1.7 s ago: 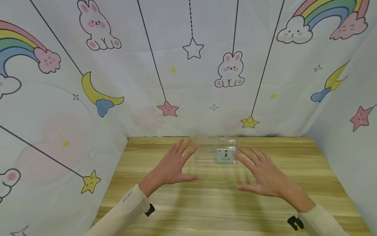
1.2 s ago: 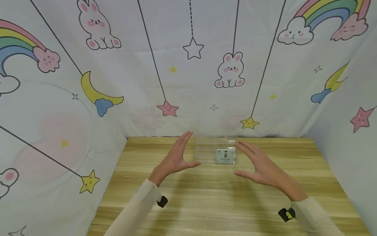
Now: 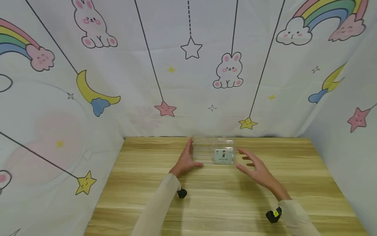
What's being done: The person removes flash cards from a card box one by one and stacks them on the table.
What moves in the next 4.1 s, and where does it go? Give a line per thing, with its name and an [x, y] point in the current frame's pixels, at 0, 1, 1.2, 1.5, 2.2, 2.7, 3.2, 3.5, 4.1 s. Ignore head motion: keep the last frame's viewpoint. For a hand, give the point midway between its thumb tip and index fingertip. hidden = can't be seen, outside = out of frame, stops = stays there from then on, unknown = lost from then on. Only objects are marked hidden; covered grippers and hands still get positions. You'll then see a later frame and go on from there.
right hand: [234, 156] [228, 154] [228, 154] [228, 154] [227, 155] [228, 156] [227, 156] [225, 157] [226, 154]

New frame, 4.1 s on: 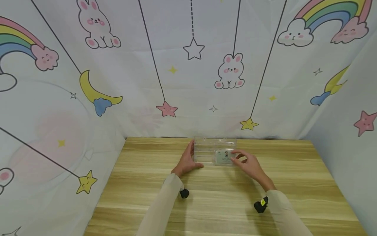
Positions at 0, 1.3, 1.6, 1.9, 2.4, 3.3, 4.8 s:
light green uncle flash card: [225, 157] [233, 179] [234, 181] stops
right hand: [227, 155] [231, 172] [232, 176] [232, 177] [233, 177] [232, 177] [228, 156]

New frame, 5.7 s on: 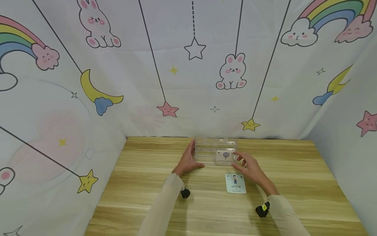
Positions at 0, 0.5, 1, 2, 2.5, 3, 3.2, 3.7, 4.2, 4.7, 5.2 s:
hot air balloon flash card: [226, 157] [226, 157] [226, 158] [226, 159] [226, 157] [230, 160] [233, 163] [235, 169] [236, 177] [236, 178] [236, 180]
right hand: [229, 158] [229, 158] [229, 158] [226, 158] [225, 156] [228, 157] [229, 159] [232, 166] [234, 172] stops

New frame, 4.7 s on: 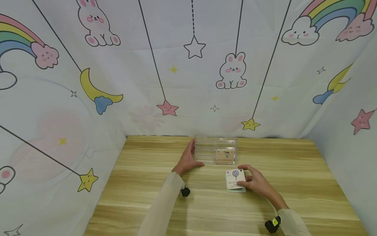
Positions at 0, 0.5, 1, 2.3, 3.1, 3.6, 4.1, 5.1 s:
right hand: [233, 174] [233, 175] [232, 177] [232, 179] [230, 161] [228, 158] stops

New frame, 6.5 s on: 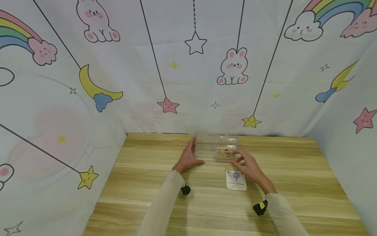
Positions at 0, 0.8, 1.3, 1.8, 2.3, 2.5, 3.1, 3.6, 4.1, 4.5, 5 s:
peach flash card with child in blue: [226, 155] [227, 155] [230, 158] [233, 165] [236, 172] [236, 174] [236, 178] stops
right hand: [227, 156] [227, 153] [229, 155] [233, 160] [235, 168] [236, 169] [235, 172] [235, 172] [235, 173] [235, 173] [235, 164]

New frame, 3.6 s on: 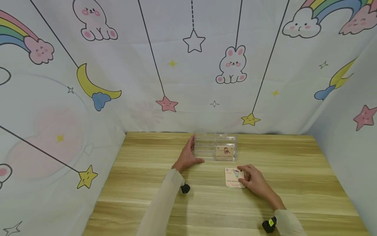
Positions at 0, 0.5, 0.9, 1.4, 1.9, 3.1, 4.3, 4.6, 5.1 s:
right hand: [234, 172] [234, 173] [234, 173] [234, 163] [229, 154] [229, 153] [225, 152] [225, 152] [225, 148]

